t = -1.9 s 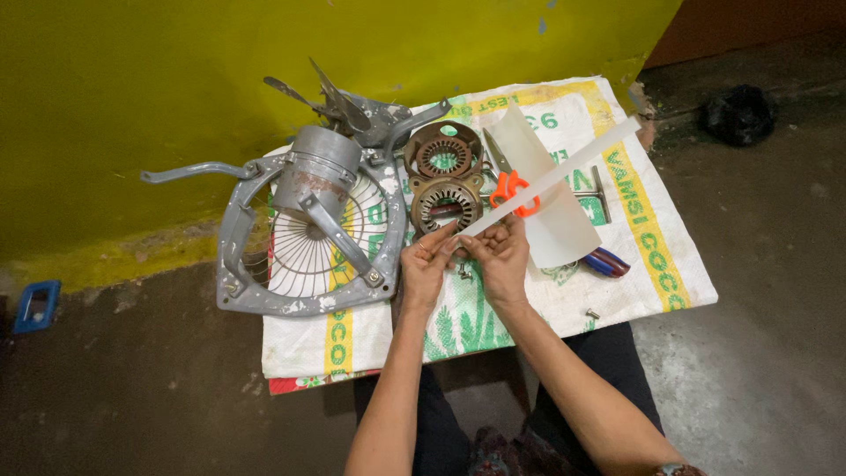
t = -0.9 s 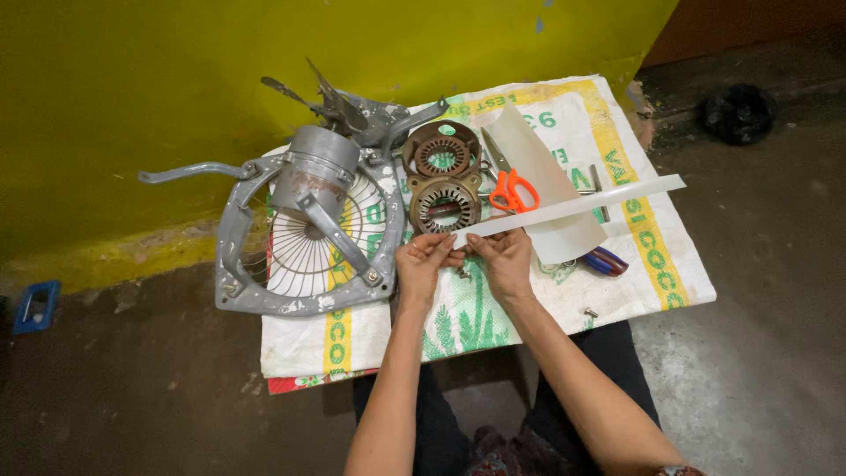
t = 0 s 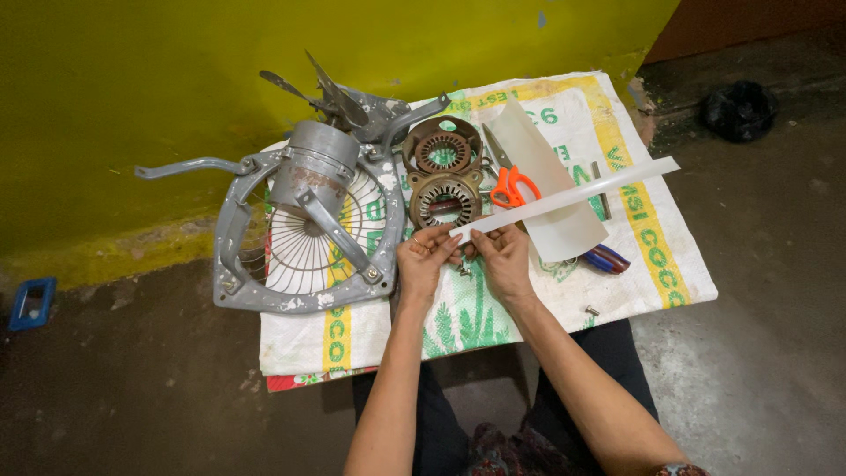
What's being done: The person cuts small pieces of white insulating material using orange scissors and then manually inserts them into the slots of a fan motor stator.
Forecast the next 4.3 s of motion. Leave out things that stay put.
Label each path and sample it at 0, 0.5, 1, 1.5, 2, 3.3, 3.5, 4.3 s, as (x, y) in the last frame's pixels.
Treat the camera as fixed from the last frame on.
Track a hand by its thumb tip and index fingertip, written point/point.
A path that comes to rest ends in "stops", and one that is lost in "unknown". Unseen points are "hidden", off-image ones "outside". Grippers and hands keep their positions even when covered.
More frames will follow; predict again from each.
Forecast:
long white insulation strip: (566, 198) (559, 188) (551, 182) (560, 175) (556, 174) (526, 164) stops
orange-handled scissors: (509, 173) (509, 173) (509, 173) (509, 173) (509, 173) (511, 160) (510, 167) (559, 281)
curled translucent white sheet: (546, 182) (546, 182) (546, 182) (546, 182) (546, 182) (562, 169) (557, 175) (562, 178)
right hand: (474, 231)/(474, 223) (471, 234)/(470, 226) (471, 236)/(474, 222) (469, 234)/(473, 223) (467, 234)/(473, 222) (521, 188)/(522, 182) (525, 187)/(530, 186) (572, 305)/(569, 276)

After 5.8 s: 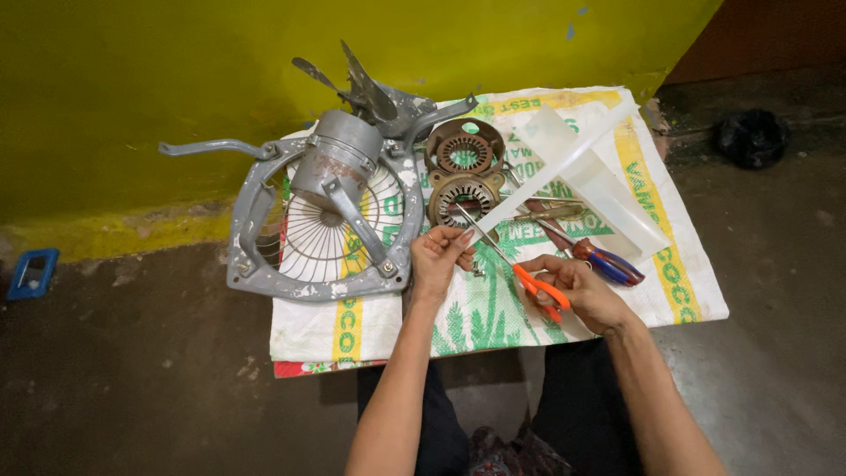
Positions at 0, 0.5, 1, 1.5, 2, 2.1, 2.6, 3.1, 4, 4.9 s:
long white insulation strip: (551, 169) (552, 172) (546, 173) (535, 186) (535, 186) (535, 186) (524, 168) (593, 199) (560, 181) (570, 185)
left hand: (468, 236)/(468, 235) (469, 236)/(469, 235) (469, 237)/(469, 236) (468, 236)/(469, 235) (461, 228)/(461, 239) (462, 227)/(461, 238) (470, 233)/(469, 233) (480, 245)/(480, 237) (484, 245)/(475, 242) (477, 242)/(477, 233)
right hand: (534, 300)/(520, 279) (531, 299)/(520, 283) (533, 301)/(522, 285) (526, 305)/(513, 285) (553, 298)/(523, 268) (546, 296)/(520, 270) (506, 226)/(513, 234) (514, 213)/(509, 214) (490, 234)/(490, 229) (491, 227)/(493, 225)

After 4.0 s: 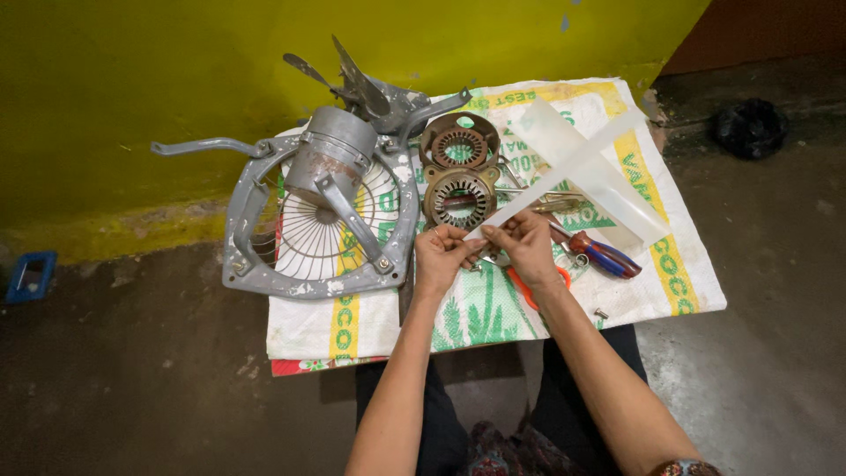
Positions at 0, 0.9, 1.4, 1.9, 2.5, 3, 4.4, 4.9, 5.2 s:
long white insulation strip: (556, 175) (567, 179) (563, 173) (548, 169) (554, 167) (552, 168) (525, 169) (521, 166) (516, 161)
orange-handled scissors: (520, 272) (520, 272) (520, 272) (520, 272) (520, 272) (520, 272) (517, 273) (532, 285) (572, 274)
left hand: (481, 241)/(472, 239) (474, 239)/(473, 229) (473, 237)/(472, 232) (473, 237)/(472, 232) (472, 238)/(473, 230) (469, 232)/(470, 233) (458, 226)/(460, 229) stops
right hand: (487, 230)/(487, 225) (488, 223)/(489, 221) (488, 224)/(487, 221) (484, 229)/(487, 221) (485, 229)/(486, 219) (482, 229)/(482, 224) (535, 305)/(515, 269) (567, 303)/(544, 266) (588, 305)/(568, 264)

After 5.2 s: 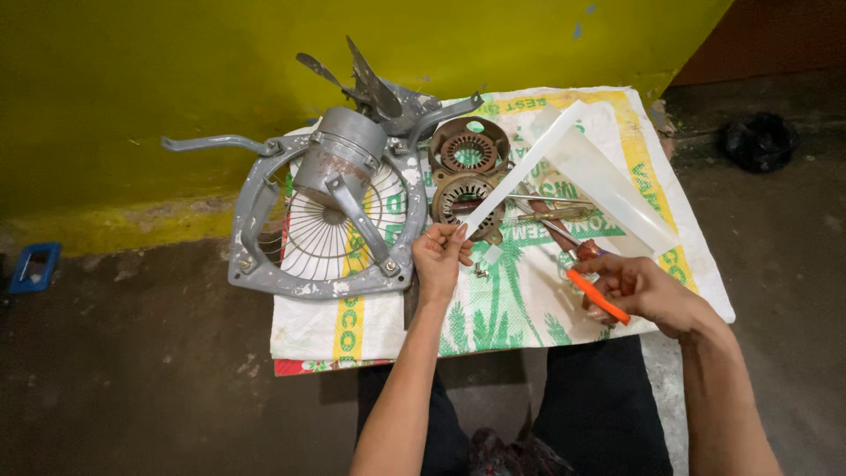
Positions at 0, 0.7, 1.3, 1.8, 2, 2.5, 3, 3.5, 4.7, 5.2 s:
long white insulation strip: (525, 167) (536, 169) (536, 169) (538, 165) (522, 179) (538, 188) (538, 188) (556, 190) stops
orange-handled scissors: (579, 280) (524, 268) (520, 265) (523, 266) (522, 267) (521, 271) (533, 275) stops
left hand: (463, 229)/(464, 232) (465, 231)/(466, 233) (466, 231)/(467, 233) (467, 231)/(468, 234) (465, 230)/(467, 232) (473, 236)/(467, 235) (482, 244)/(466, 215) (479, 243)/(454, 201) (477, 237)/(478, 235) (478, 240)/(474, 233)
right hand: (594, 311)/(575, 271) (539, 296)/(523, 272) (536, 293)/(520, 269) (540, 294)/(524, 270) (539, 296)/(522, 269) (545, 303)/(520, 267) (535, 254)/(531, 246) (506, 228)/(507, 236) (492, 230)/(490, 233) (495, 229)/(490, 234)

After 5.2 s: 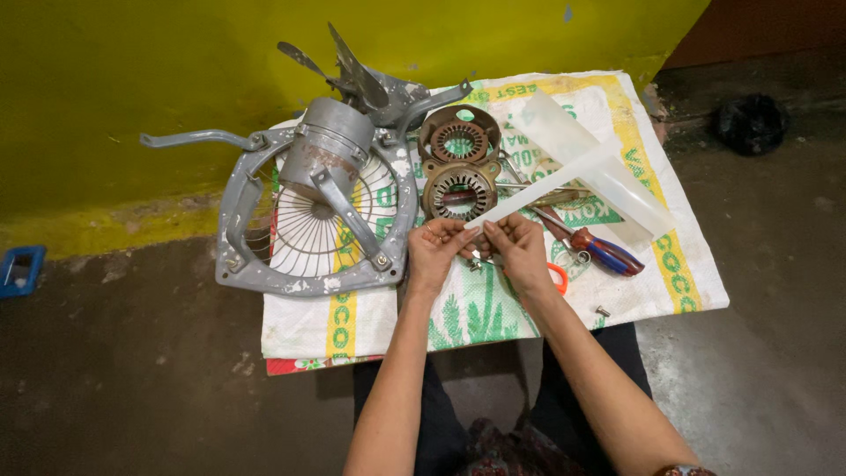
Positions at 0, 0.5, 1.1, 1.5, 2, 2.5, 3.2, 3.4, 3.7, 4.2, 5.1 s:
long white insulation strip: (545, 184) (547, 184) (548, 181) (546, 186) (547, 185) (547, 185) (549, 181) (547, 181) (530, 180) (514, 177) (510, 173)
orange-handled scissors: (530, 270) (530, 270) (530, 270) (530, 270) (530, 270) (530, 270) (530, 270) (530, 270) (530, 270) (511, 275) (559, 281)
right hand: (488, 222)/(483, 227) (487, 222)/(482, 228) (485, 225)/(481, 226) (488, 225)/(483, 229) (484, 225)/(482, 228) (485, 226)/(482, 228) (483, 228)/(480, 228) (482, 230)/(479, 230) (489, 240)/(491, 228) (531, 305)/(516, 264) (581, 304)/(565, 276)

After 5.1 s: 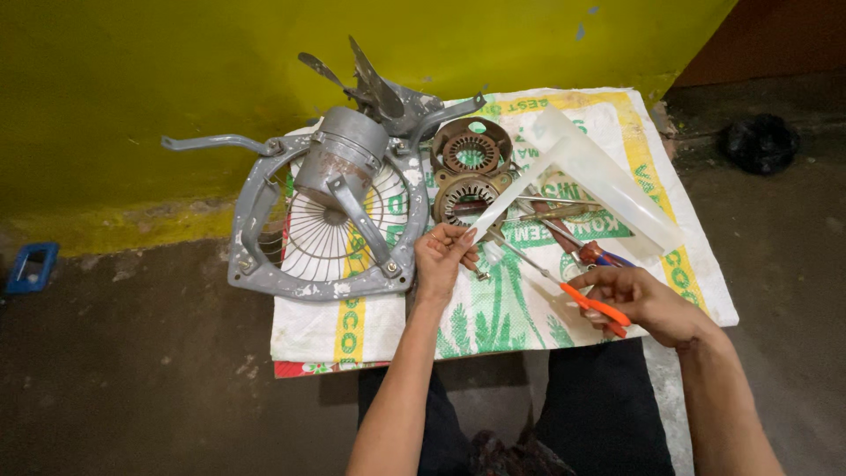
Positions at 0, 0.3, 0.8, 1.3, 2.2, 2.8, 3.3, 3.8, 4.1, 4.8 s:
long white insulation strip: (521, 184) (520, 183) (525, 188) (523, 188) (521, 188) (525, 178) (525, 192) (534, 185) (566, 167) (571, 188)
orange-handled scissors: (568, 290) (559, 280) (535, 269) stops
right hand: (589, 314)/(573, 286) (583, 302)/(564, 280) (556, 296)/(538, 272) (553, 294)/(536, 272) (552, 293)/(533, 272) (555, 296)/(535, 269) (558, 287)/(538, 256) (550, 209)/(567, 216) (536, 215)/(559, 220) (525, 200)/(520, 207)

